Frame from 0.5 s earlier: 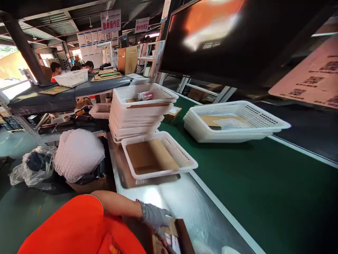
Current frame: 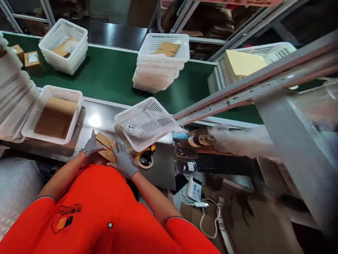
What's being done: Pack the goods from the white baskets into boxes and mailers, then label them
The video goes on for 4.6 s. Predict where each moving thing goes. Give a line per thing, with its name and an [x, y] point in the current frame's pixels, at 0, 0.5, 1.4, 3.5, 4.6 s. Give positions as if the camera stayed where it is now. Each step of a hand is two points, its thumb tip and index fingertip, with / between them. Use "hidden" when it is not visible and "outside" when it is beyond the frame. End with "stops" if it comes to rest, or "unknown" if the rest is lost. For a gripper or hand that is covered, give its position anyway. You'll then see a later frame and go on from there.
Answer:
small cardboard box: [106, 147] [104, 145] [106, 146] [108, 162] [110, 165]
yellow tape dispenser: [145, 157] [145, 157] [145, 157] [118, 157] [119, 163]
right hand: [107, 158]/[111, 144] [106, 159]/[109, 145] [117, 152]/[119, 149] [124, 163]/[123, 158] [120, 171]/[120, 162]

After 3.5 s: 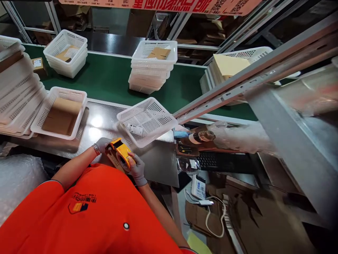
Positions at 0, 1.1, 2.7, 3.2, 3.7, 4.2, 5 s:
small cardboard box: [112, 156] [114, 160] [109, 143] [112, 141] [109, 139] [110, 141] [107, 134]
yellow tape dispenser: [122, 153] [123, 159] [145, 159] [152, 159] [149, 161] stops
white shipping label: [137, 130] [137, 130] [137, 130] [137, 130] [135, 128] [141, 132] [104, 136]
left hand: [114, 138]/[112, 144] [108, 155]/[118, 145] [109, 154]/[112, 133] [103, 149]/[105, 133] [101, 137]/[101, 142] [103, 137]/[102, 146] unknown
right hand: [128, 157]/[126, 154] [124, 164]/[124, 156] [141, 163]/[149, 155] [143, 150]/[145, 145] [139, 130]/[140, 126] [137, 131]/[140, 130] [108, 143]/[106, 144]

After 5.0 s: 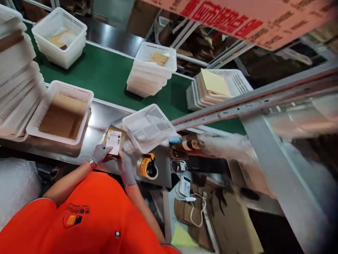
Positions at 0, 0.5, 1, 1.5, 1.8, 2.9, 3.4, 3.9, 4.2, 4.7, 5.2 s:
small cardboard box: [115, 135] [115, 135] [115, 135] [115, 135] [115, 135] [115, 135] [115, 135] [115, 135] [115, 135] [112, 140] [113, 143]
white shipping label: [113, 142] [114, 145] [130, 166] [146, 193] [152, 199] [146, 194] [143, 201] [128, 169] [117, 145] [114, 137] hidden
right hand: [118, 150]/[114, 150] [119, 159]/[117, 157] [134, 184]/[129, 179] [154, 217]/[145, 208] [156, 220]/[148, 214] unknown

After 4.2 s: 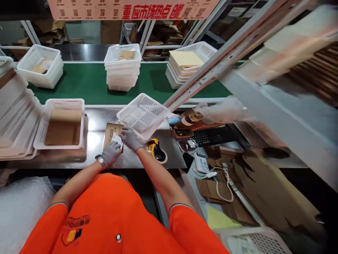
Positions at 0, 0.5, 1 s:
left hand: [120, 151]/[121, 153] [123, 157]/[120, 146] [102, 162]/[103, 157]
right hand: [119, 133]/[120, 136] [118, 129]/[117, 124] [110, 150]/[107, 139]

